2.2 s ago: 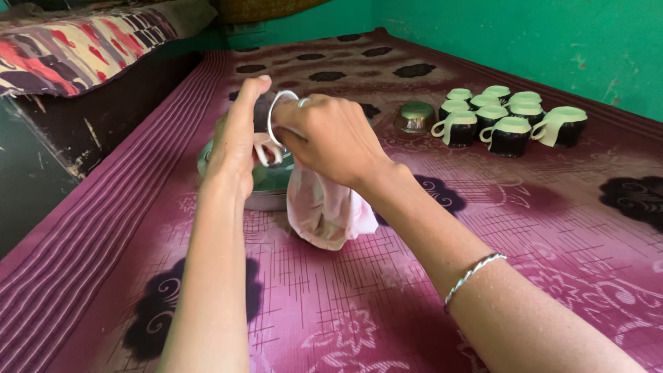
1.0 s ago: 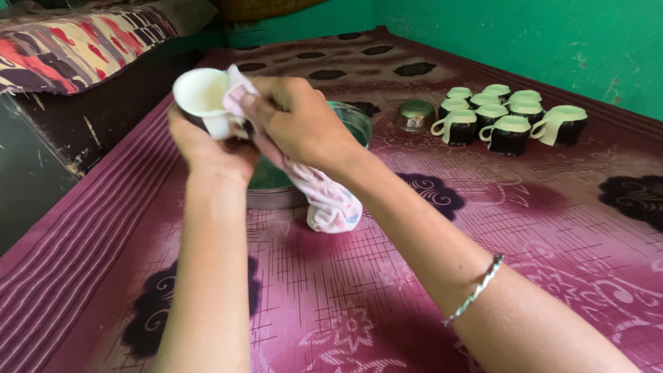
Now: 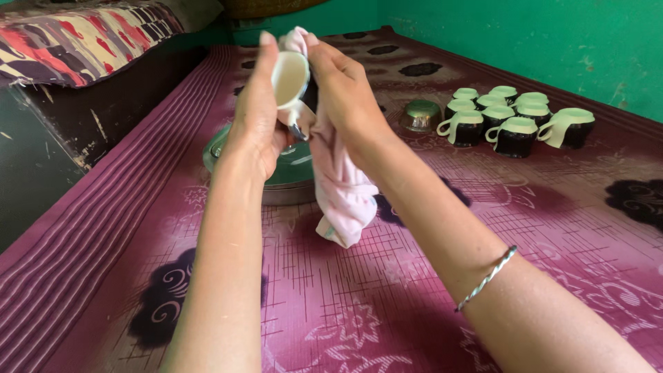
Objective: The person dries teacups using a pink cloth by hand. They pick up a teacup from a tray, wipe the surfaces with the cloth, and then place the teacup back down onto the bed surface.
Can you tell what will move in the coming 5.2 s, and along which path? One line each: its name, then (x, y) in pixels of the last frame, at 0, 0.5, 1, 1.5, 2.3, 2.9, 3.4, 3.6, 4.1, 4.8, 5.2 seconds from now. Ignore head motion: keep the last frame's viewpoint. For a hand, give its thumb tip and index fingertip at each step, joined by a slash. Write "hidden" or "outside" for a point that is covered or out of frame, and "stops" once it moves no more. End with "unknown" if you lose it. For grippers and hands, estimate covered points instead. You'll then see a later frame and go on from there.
black and white teacup with flower print: (293, 85) (245, 87) (283, 85) (229, 91) (259, 77) (265, 56) (324, 79) (288, 79) (320, 73) (310, 88) (285, 81)
pink cloth: (337, 166) (330, 162) (339, 150) (313, 183) (327, 168) (332, 170) (350, 159) (338, 160) (346, 154) (343, 161) (320, 187)
left hand: (264, 35)/(305, 71) (205, 52)/(252, 67) (260, 41)/(296, 70) (194, 72)/(245, 66) (227, 28)/(265, 45) (276, 35)/(277, 41) (322, 57)/(327, 76) (278, 37)/(286, 84) (303, 50)/(319, 74) (282, 48)/(300, 72) (247, 43)/(295, 64)
right hand: (313, 44)/(290, 51) (305, 69)/(309, 54) (306, 51)/(291, 43) (250, 93)/(241, 57) (291, 69)/(293, 38) (302, 63)/(305, 39) (353, 48)/(335, 57) (312, 57)/(318, 36) (355, 57)/(333, 72) (345, 70)/(326, 88) (281, 88)/(300, 40)

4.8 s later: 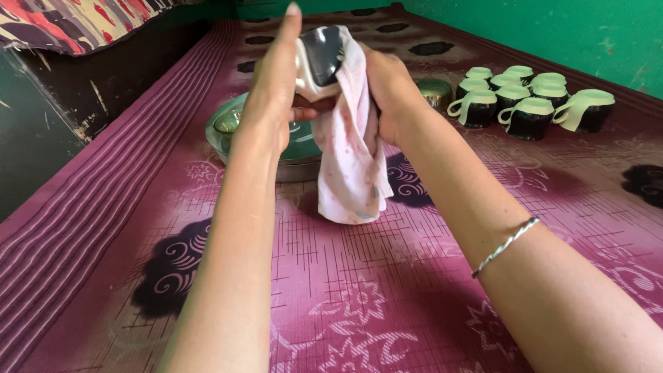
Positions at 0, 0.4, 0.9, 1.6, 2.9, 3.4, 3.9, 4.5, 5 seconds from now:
black and white teacup with flower print: (319, 60) (292, 53) (344, 57) (320, 34) (330, 50) (298, 47) (278, 34) (289, 42) (293, 44)
pink cloth: (350, 140) (328, 165) (355, 137) (347, 136) (342, 140) (339, 139) (334, 129) (350, 131) (349, 138)
left hand: (291, 13)/(308, 44) (253, 8)/(303, 35) outside/(329, 55) outside/(307, 47) (324, 32)/(317, 23) (298, 20)/(296, 17) (252, 40)/(258, 20) (316, 60)/(283, 12) (311, 60)/(289, 4)
right hand: (356, 43)/(335, 62) (290, 57)/(310, 5) (360, 26)/(329, 46) outside (355, 37)/(334, 50) (318, 34)/outside (317, 27)/(324, 12) (315, 18)/outside (330, 39)/(324, 2)

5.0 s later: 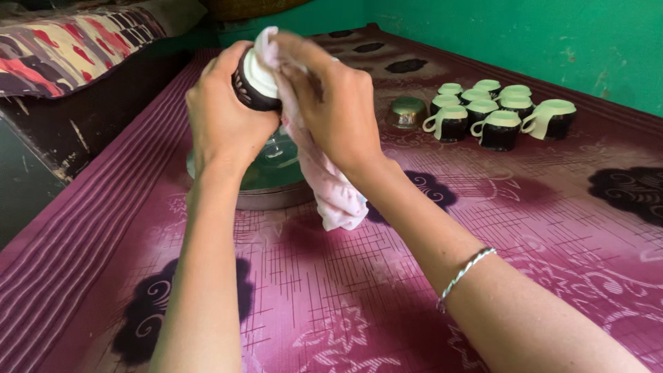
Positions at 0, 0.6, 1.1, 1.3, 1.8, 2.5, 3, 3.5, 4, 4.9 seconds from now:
black and white teacup with flower print: (259, 80) (247, 83) (273, 83) (272, 91) (301, 84) (286, 47) (301, 56) (334, 78) (298, 98) (248, 117)
pink cloth: (319, 166) (305, 167) (319, 168) (313, 165) (328, 175) (324, 188) (342, 179) (338, 173) (334, 184) (319, 187)
left hand: (278, 93)/(252, 44) (263, 91)/(243, 43) (290, 99)/(285, 51) (289, 72)/(270, 23) (279, 50)/(261, 12) (261, 49)/(263, 45) (278, 57)/(277, 51) (314, 76)/(312, 71) (257, 65)/(286, 69) (220, 103)/(263, 91)
right hand: (293, 75)/(284, 42) (269, 78)/(264, 62) (303, 42)/(298, 28) (323, 65)/(309, 58) (314, 45)/(294, 62) (323, 42)/(331, 18) (334, 43)/(338, 22) (369, 50)/(357, 51) (330, 77)/(313, 91) (279, 84)/(280, 78)

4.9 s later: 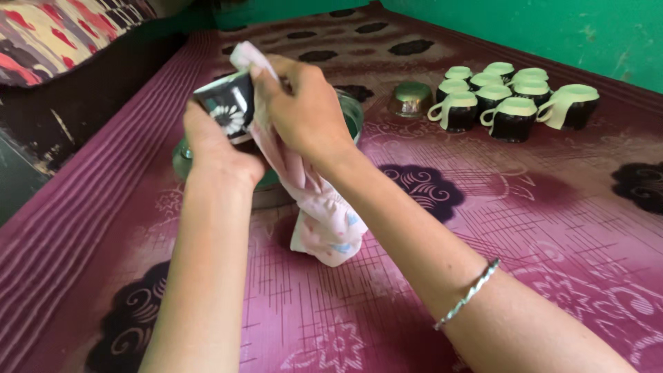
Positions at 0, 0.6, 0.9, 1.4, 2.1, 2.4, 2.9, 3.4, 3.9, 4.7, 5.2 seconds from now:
black and white teacup with flower print: (228, 107) (242, 92) (210, 111) (248, 112) (257, 124) (258, 123) (225, 138) (260, 111) (181, 117) (195, 127) (239, 118)
pink cloth: (309, 186) (316, 177) (301, 186) (322, 187) (325, 214) (325, 194) (295, 224) (330, 207) (305, 202) (281, 185) (326, 184)
left hand: (195, 92)/(244, 76) (209, 55)/(240, 58) (185, 82)/(220, 70) (215, 70)/(260, 73) (221, 75)/(240, 84) (254, 73)/(258, 65) (199, 100)/(213, 100) (242, 62)/(260, 79) (135, 98)/(167, 95) (158, 107)/(203, 90) (218, 78)/(245, 84)
right hand: (256, 67)/(260, 61) (269, 48)/(260, 54) (241, 84)/(248, 69) (271, 73)/(264, 67) (248, 84)/(254, 79) (280, 82)/(271, 100) (204, 126)/(192, 106) (244, 70)/(250, 70) (248, 128)/(257, 120) (213, 110)/(210, 112) (238, 72)/(231, 50)

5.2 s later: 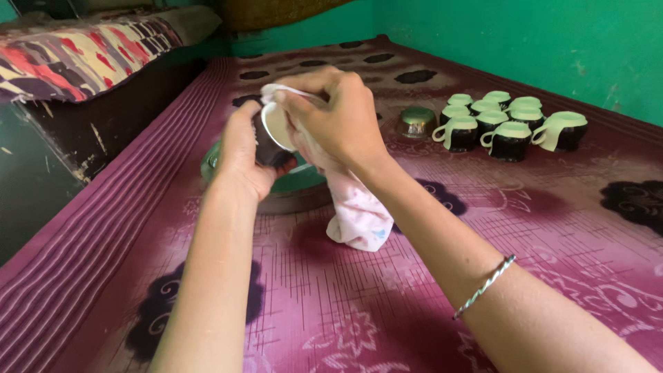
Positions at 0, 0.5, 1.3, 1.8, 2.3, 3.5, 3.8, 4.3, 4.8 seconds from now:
black and white teacup with flower print: (273, 133) (256, 128) (252, 133) (237, 127) (265, 138) (272, 165) (259, 161) (261, 168) (262, 121)
pink cloth: (347, 186) (340, 183) (309, 202) (293, 174) (299, 211) (339, 190) (324, 189) (323, 181) (324, 183)
left hand: (261, 100)/(280, 105) (223, 102)/(255, 106) (226, 94)/(243, 96) (211, 99)/(244, 102) (285, 116)/(263, 103) (273, 98)/(292, 114) (268, 104)/(269, 106) (265, 111)/(278, 126) (234, 92)/(256, 92)
right hand: (284, 97)/(279, 80) (275, 110)/(275, 92) (265, 133)/(254, 140) (292, 89)/(288, 86) (280, 149)/(282, 150) (303, 99)/(302, 83) (303, 114)/(307, 105) (298, 94)/(298, 111) (300, 103)/(291, 114)

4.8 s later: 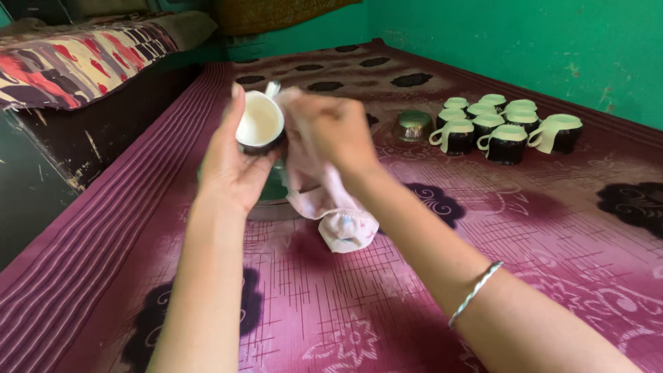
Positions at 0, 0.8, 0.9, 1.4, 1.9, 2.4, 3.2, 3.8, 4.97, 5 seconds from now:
black and white teacup with flower print: (260, 122) (244, 126) (254, 118) (256, 96) (260, 104) (278, 113) (281, 102) (246, 100) (260, 119) (266, 119)
pink cloth: (323, 184) (298, 205) (303, 206) (311, 191) (317, 196) (324, 191) (317, 173) (317, 190) (303, 197) (310, 198)
left hand: (232, 93)/(254, 93) (212, 93)/(257, 97) (231, 86)/(269, 97) (257, 75)/(268, 105) (257, 71)/(278, 106) (286, 92)/(284, 97) (298, 91)/(267, 93) (220, 85)/(246, 101) (220, 62)/(274, 82) (232, 58)/(280, 79)
right hand: (298, 105)/(289, 115) (263, 135)/(253, 110) (272, 122)/(266, 102) (294, 109)/(290, 96) (283, 96)/(275, 74) (305, 95)/(304, 98) (308, 75)/(290, 80) (296, 124)/(294, 115) (282, 105)/(276, 96) (289, 97)/(283, 97)

